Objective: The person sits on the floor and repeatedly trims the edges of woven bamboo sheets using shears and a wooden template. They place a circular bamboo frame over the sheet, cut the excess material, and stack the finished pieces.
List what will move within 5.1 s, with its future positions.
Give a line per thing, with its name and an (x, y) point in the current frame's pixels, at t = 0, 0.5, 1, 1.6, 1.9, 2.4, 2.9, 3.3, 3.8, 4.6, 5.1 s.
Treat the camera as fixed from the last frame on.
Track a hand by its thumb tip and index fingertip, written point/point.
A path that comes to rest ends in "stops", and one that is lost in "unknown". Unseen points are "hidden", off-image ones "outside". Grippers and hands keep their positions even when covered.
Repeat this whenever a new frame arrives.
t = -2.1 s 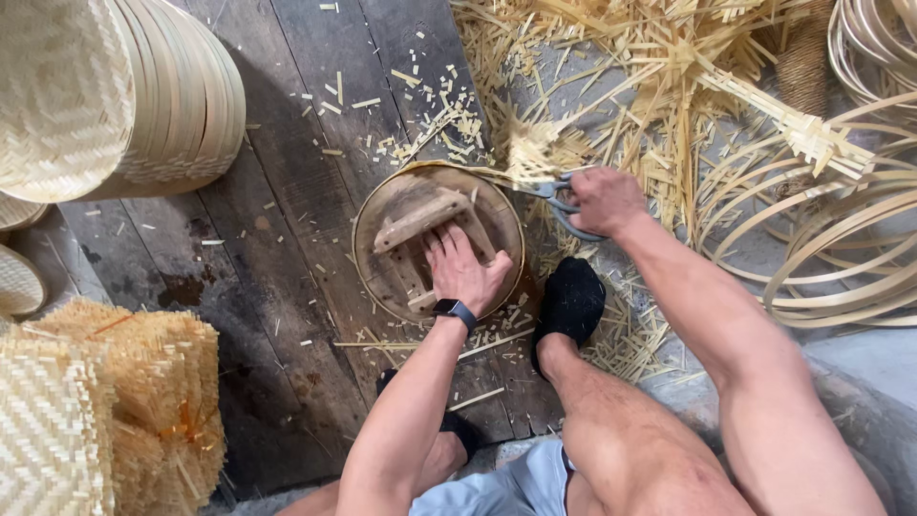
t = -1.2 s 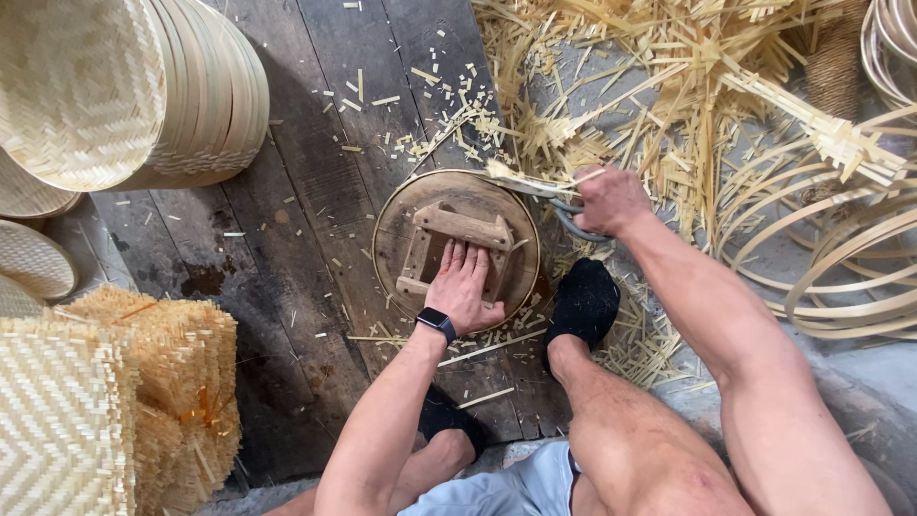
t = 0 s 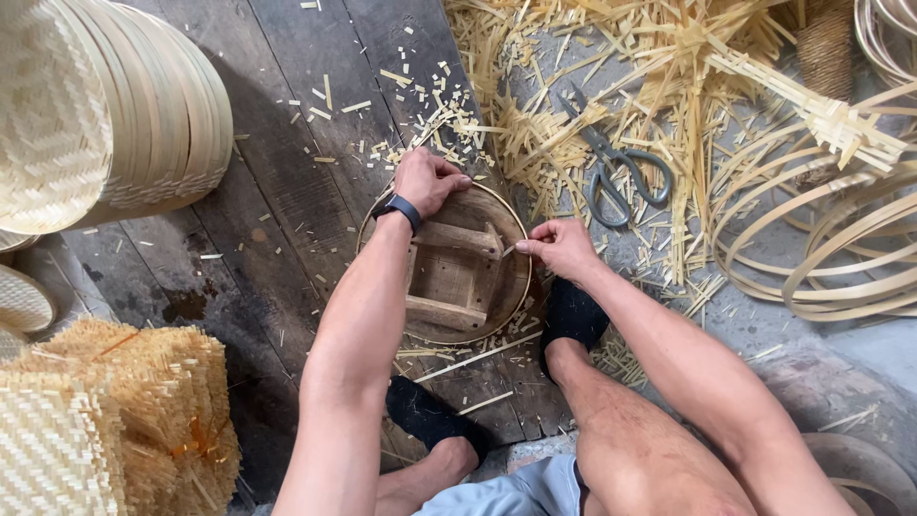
round wooden template with handle frame: (447, 261) (447, 270) (450, 249) (451, 252) (449, 251) (419, 260) (499, 276) (501, 248) (466, 247) (411, 245) (411, 245)
round woven bamboo tray: (447, 261) (448, 269) (452, 246) (454, 249) (451, 249) (395, 245) (285, 244) (388, 263) (418, 257) outside outside
left hand: (468, 181)/(458, 172) (373, 236)/(369, 236) (416, 322)/(406, 314) (432, 325)/(436, 326) (427, 324)/(434, 327) (375, 359)/(358, 294) (137, 315)/(201, 311) (253, 254)/(289, 256) (538, 259)/(495, 222) (58, 193)/(70, 165) (75, 194)/(72, 162)
right hand: (518, 245)/(530, 239) (528, 272)/(537, 271) (535, 271)/(539, 267) (534, 273)/(542, 267) (470, 308)/(470, 266) (418, 294)/(422, 251) (571, 259)/(516, 243) (533, 263)/(512, 281) (545, 280)/(548, 276) (540, 267)/(543, 264) (540, 267)/(543, 264)

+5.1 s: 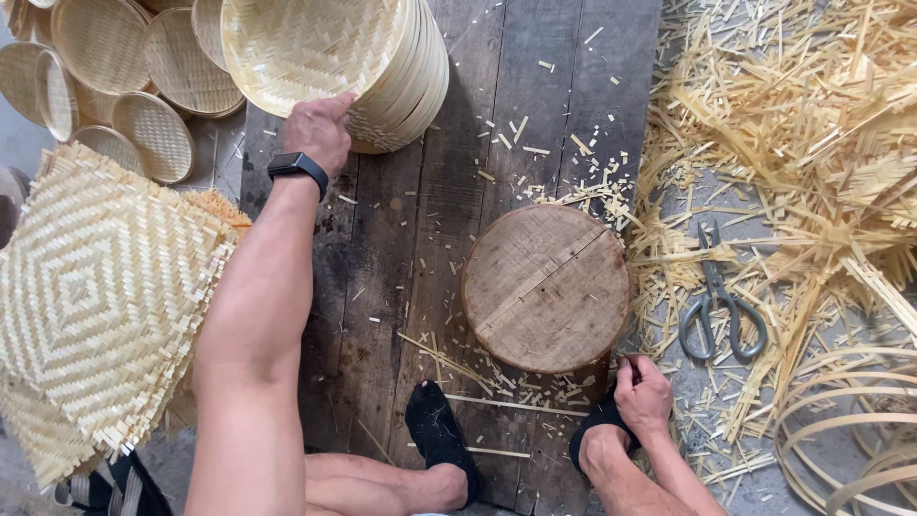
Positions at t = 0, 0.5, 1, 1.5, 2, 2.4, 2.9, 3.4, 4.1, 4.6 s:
round woven bamboo tray: (315, 36) (308, 87) stops
square woven bamboo sheet: (93, 298) (93, 298) (92, 289) (91, 304) (86, 303) (80, 309) (54, 356) (563, 293) (548, 287) (592, 302)
left hand: (336, 111)/(350, 91) (319, 165)/(289, 102) (202, 346)/(165, 338) (204, 345)/(160, 323) (169, 326)/(170, 326) (184, 327)/(180, 325) outside (552, 403)/(555, 382) (467, 290)/(450, 284) (555, 372)/(552, 368)
right hand: (623, 360)/(625, 359) (625, 357)/(626, 358) (628, 348)/(629, 346) (634, 344)/(635, 342) (630, 348)/(632, 345) (629, 350)/(630, 348) (627, 345)/(626, 346) (635, 323)/(638, 306) (549, 343)/(567, 298) (544, 353)/(553, 307)

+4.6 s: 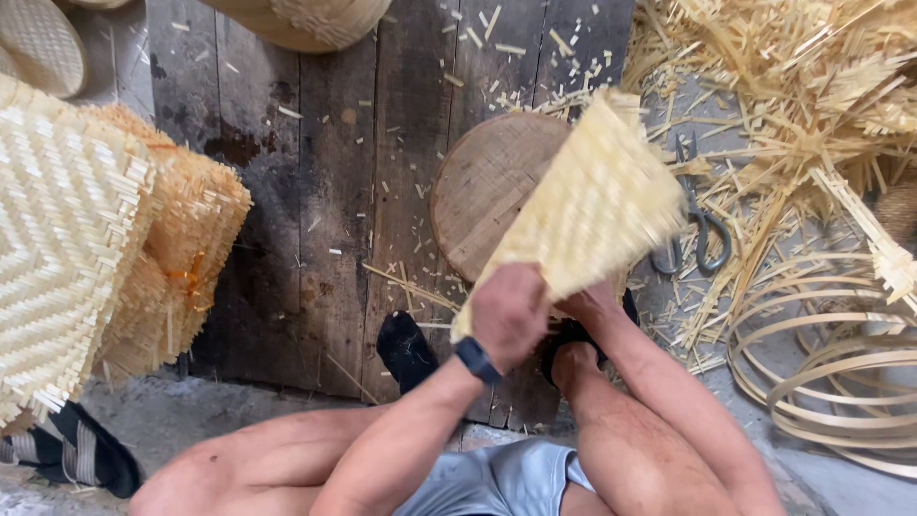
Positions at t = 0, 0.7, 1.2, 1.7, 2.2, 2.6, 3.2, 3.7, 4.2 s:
square woven bamboo sheet: (580, 208) (516, 198) (530, 201) stops
thin bamboo hoop: hidden hidden outside outside (676, 289) (606, 289) (633, 414) (632, 380) (610, 281)
left hand: (538, 287)/(535, 282) (423, 223)/(411, 211) (410, 207)/(358, 183) (408, 203)/(366, 184) (451, 178)/(512, 192) (440, 208)/(466, 231) (545, 265)/(539, 302) (536, 252)/(528, 293) (455, 210)/(480, 250)
right hand: (524, 270)/(534, 221) (684, 264)/(713, 246) (857, 395)/(867, 397) outside (820, 455)/(790, 420) (831, 271)/(828, 210) (561, 299)/(652, 311) (662, 260)/(711, 293) (833, 252)/(778, 286)

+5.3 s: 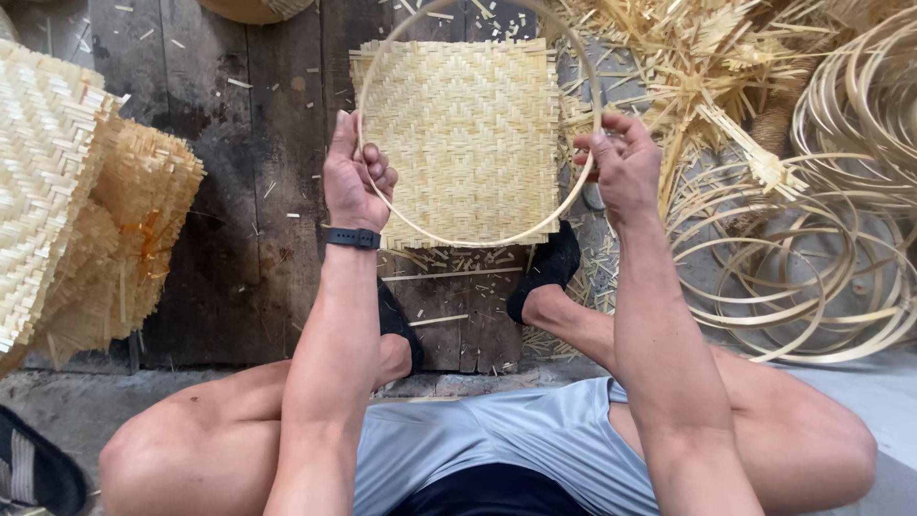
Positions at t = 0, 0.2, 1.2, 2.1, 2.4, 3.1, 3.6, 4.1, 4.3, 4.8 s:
square woven bamboo sheet: (458, 143) (458, 143) (458, 143) (458, 143) (460, 127) (464, 143) (464, 156) (466, 149) (460, 164) (459, 193)
thin bamboo hoop: (477, 118) (464, 138) (461, 140) (454, 143) (468, 136) (464, 143) (464, 155) (469, 148) (462, 163) (460, 194)
left hand: (346, 121)/(367, 129) (367, 139)/(361, 132) (376, 159)/(367, 155) (370, 145)/(351, 127) (449, 64)/(445, 48) (459, 51)/(446, 75) (454, 65)/(441, 87) (413, 55)/(395, 49) (388, 101)/(392, 137) (382, 136)/(382, 159)
right hand: (594, 129)/(598, 119) (558, 147)/(561, 138) (546, 144)/(547, 133) (527, 141)/(542, 121) (428, 226)/(428, 173) (481, 59)/(476, 64) (529, 80)/(522, 105) (433, 56)/(448, 74) (423, 64)/(440, 77) (485, 117)/(493, 107)

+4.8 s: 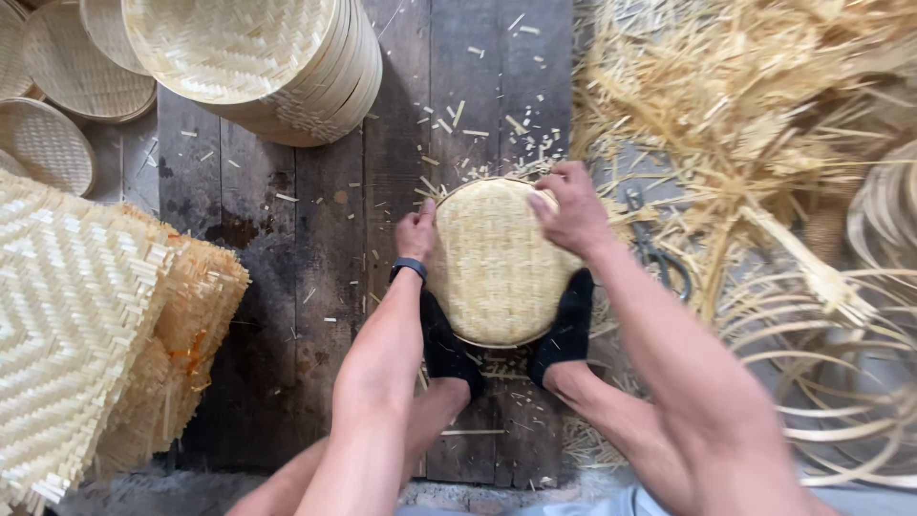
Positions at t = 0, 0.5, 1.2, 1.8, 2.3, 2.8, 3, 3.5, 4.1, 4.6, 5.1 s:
grey metal shears: (645, 247) (645, 247) (645, 247) (645, 247) (645, 247) (643, 226) (645, 247) (600, 253) (589, 220) (596, 233) (599, 232)
square woven bamboo sheet: (502, 261) (494, 239) (496, 219) (514, 237) (516, 245) (516, 248) (514, 233) (505, 227) (505, 231) (508, 235) (508, 238)
thin bamboo hoop: (503, 262) (492, 239) (493, 222) (514, 237) (517, 245) (516, 248) (515, 233) (506, 226) (505, 230) (509, 235) (508, 238)
left hand: (430, 201)/(429, 219) (424, 258)/(401, 244) (394, 198)/(410, 207) (429, 203)/(428, 202) (490, 260)/(461, 215) (567, 250)/(515, 208) (552, 268)/(545, 209) (540, 270)/(544, 215) (526, 278)/(547, 223) (509, 287)/(551, 248) (509, 297)/(542, 250)
right hand: (532, 198)/(540, 187) (701, 344)/(704, 334) (591, 199)/(564, 199) (592, 229)/(608, 216) (539, 255)/(563, 206) (638, 275)/(669, 252) (633, 288)/(656, 271) (592, 268)/(616, 261) (595, 233)/(618, 233) (609, 242)/(626, 246) (617, 240)/(628, 241)

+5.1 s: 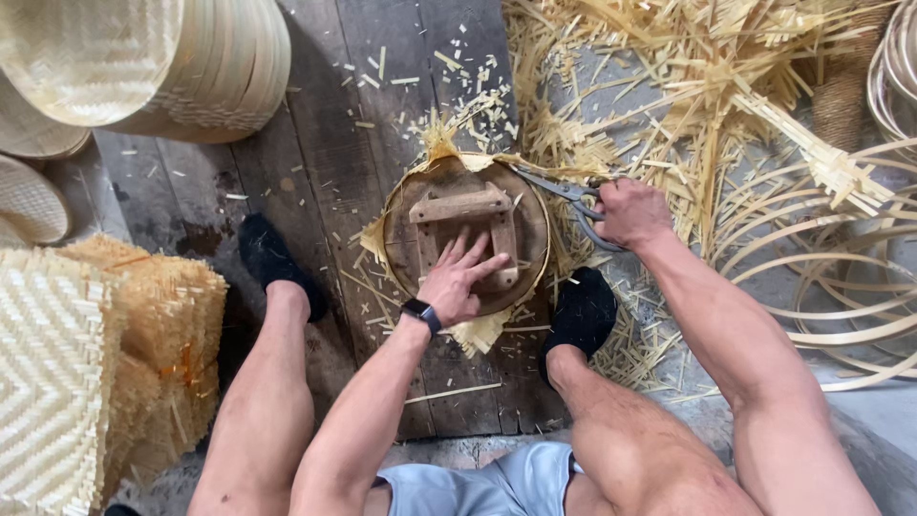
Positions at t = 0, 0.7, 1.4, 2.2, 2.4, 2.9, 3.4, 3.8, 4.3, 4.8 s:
grey metal shears: (576, 196) (552, 191) (575, 204) (541, 186) (576, 202) (573, 206) (574, 211) (560, 207) (562, 209) (568, 207)
left hand: (480, 296)/(504, 240) (518, 291)/(489, 234) (484, 314)/(495, 253) (515, 258)/(464, 209) (502, 274)/(474, 213) (490, 293)/(490, 229) (493, 276)/(454, 223) (507, 262)/(462, 222) (496, 288)/(471, 228) (481, 308)/(483, 243)
right hand: (598, 202)/(612, 199) (573, 213)/(598, 195) (584, 209)/(606, 208) (560, 199)/(577, 172) (597, 210)/(605, 209) (591, 217)/(603, 216) (585, 219)/(608, 220) (573, 213)/(588, 204) (580, 207)/(598, 205) (586, 206)/(604, 210)

